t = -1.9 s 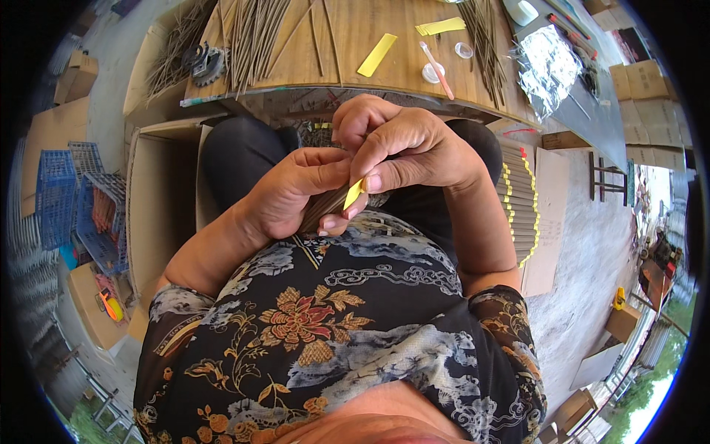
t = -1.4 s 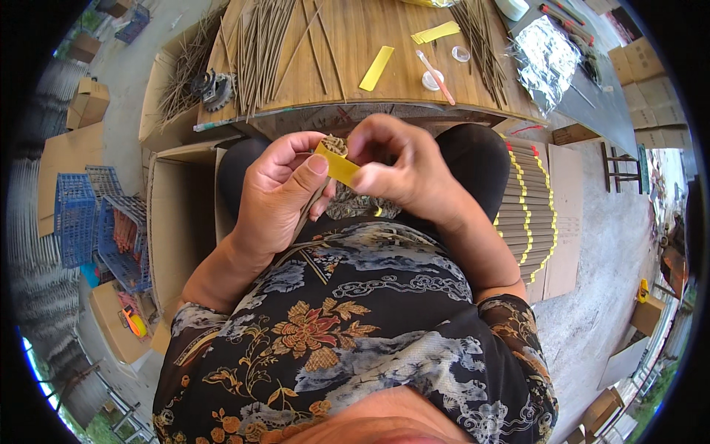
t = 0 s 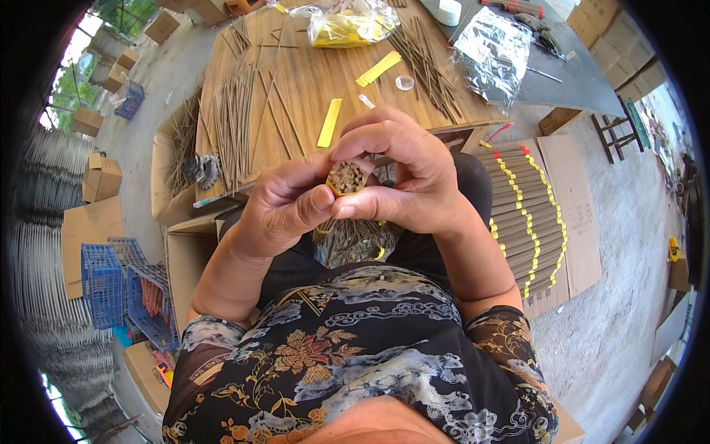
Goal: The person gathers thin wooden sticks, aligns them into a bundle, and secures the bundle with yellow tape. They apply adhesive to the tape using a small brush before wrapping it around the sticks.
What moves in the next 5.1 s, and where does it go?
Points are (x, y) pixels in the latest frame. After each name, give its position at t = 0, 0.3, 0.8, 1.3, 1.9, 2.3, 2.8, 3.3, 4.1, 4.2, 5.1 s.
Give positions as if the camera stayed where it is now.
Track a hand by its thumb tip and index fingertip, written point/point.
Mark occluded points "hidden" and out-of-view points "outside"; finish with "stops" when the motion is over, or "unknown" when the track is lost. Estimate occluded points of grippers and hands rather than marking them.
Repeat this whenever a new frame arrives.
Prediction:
bundle of thin brown sticks: (339, 200) (317, 217) (288, 171) (281, 167) (261, 176) (255, 177) stops
yellow paper strip: (338, 194) (326, 178) (283, 120) (270, 114) (245, 124) (240, 124) (238, 127) stops
small pink glue brush: (367, 102) (367, 102) (382, 115) (340, 100) (276, 125) (270, 133) (259, 134) (266, 137) (262, 130) (258, 131) (255, 141)
left hand: (327, 197)/(357, 166) (303, 178)/(344, 157) (267, 119)/(290, 116) (258, 117)/(277, 108) (233, 127)/(253, 115) (228, 128)/(247, 117) (230, 128)/(243, 120) (223, 132)/(242, 120) stops
right hand: (340, 221)/(339, 161) (316, 201)/(318, 153) (388, 127)/(407, 130) (353, 124)/(348, 125) (292, 141)/(283, 146) (285, 152)/(279, 136) (281, 151)/(268, 133) (282, 151)/(280, 143) (279, 143)/(279, 142) (276, 143)/(277, 135) (276, 151)/(275, 141)

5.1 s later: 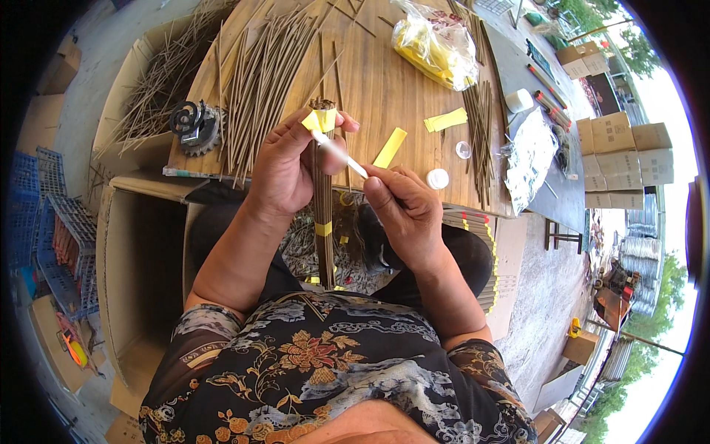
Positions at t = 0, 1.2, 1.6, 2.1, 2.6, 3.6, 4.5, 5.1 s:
bundle of thin brown sticks: (323, 210) (347, 211) (365, 220) (367, 227) (353, 238) (352, 223) (333, 241) (347, 223)
yellow paper strip: (321, 120) (353, 122) (392, 152) (403, 176) (384, 181) (391, 174) (401, 173) (395, 167)
small pink glue brush: (346, 159) (443, 165) (440, 168) (441, 179) stops
left hand: (302, 119)/(341, 117) (338, 118)/(365, 121) (379, 144)/(395, 148) (393, 173)/(404, 173) (368, 167)/(393, 178) (380, 162)/(401, 166) (403, 181)/(416, 191) (403, 177)/(413, 165)
right hand: (367, 187)/(365, 169) (446, 193)/(451, 181) (439, 185)/(445, 177) (383, 192)/(392, 149) (389, 190)/(378, 159) (422, 166)/(419, 143) (423, 189)/(429, 182) (429, 179)/(432, 174)

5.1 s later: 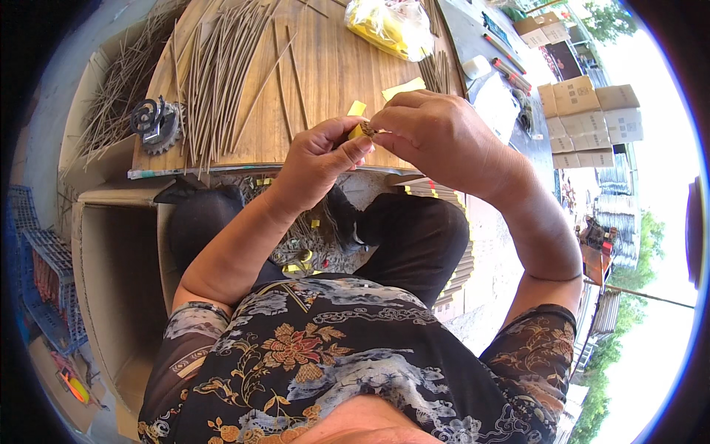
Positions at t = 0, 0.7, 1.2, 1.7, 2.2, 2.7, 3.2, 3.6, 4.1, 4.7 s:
bundle of thin brown sticks: (316, 195) (325, 187) (316, 192) (312, 181) (348, 141) (423, 129) (294, 178) (293, 186) (302, 185) (310, 175)
yellow paper strip: (357, 133) (352, 123) (348, 116) (277, 76) (308, 145) (343, 222) (359, 266) (366, 283) (374, 287) (381, 286)
left hand: (366, 141)/(375, 130) (368, 158)/(371, 145) (349, 120)/(357, 100) (264, 72)/(291, 68) (224, 87)/(243, 88) (265, 80)/(285, 70) (233, 73)/(247, 82) (227, 65)/(242, 73) (249, 76)/(263, 65) (259, 108)/(268, 60)
right hand: (393, 138)/(395, 133) (393, 155)/(389, 151) (394, 220)/(419, 208) (314, 212)/(328, 203) (340, 188)/(351, 130) (382, 157)/(374, 156) (285, 194)/(290, 191) (273, 198)/(306, 207) (290, 189)/(316, 206) (308, 180)/(328, 203)

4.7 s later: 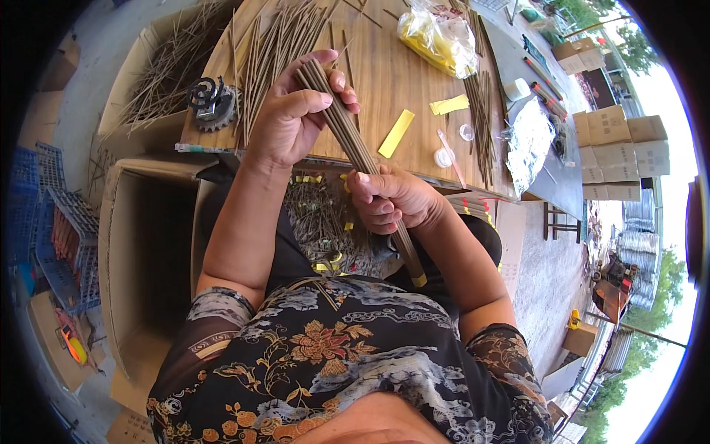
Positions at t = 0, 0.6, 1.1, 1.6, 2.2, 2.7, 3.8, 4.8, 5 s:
bundle of thin brown sticks: (365, 169) (349, 174) (343, 163) (328, 154) (343, 171) (347, 177) (384, 198) (476, 254) (446, 291)
yellow paper strip: (419, 281) (408, 274) (403, 241) (399, 248) (395, 256) hidden hidden hidden hidden
left hand: (325, 100)/(336, 57) (304, 60)/(320, 66) (297, 60)/(303, 58) (321, 78)/(327, 70) (335, 86)/(353, 76) (387, 159)/(355, 115) (450, 187)/(435, 169) (510, 247)/(513, 218) (450, 270)/(454, 245)
right hand: (362, 173)/(377, 198) (332, 187)/(352, 198) (324, 180)/(333, 181) (310, 171)/(319, 163) (320, 182)/(324, 178) (335, 187)/(342, 169) (354, 207)/(363, 178) (494, 289)/(534, 222) (478, 315)/(505, 265)

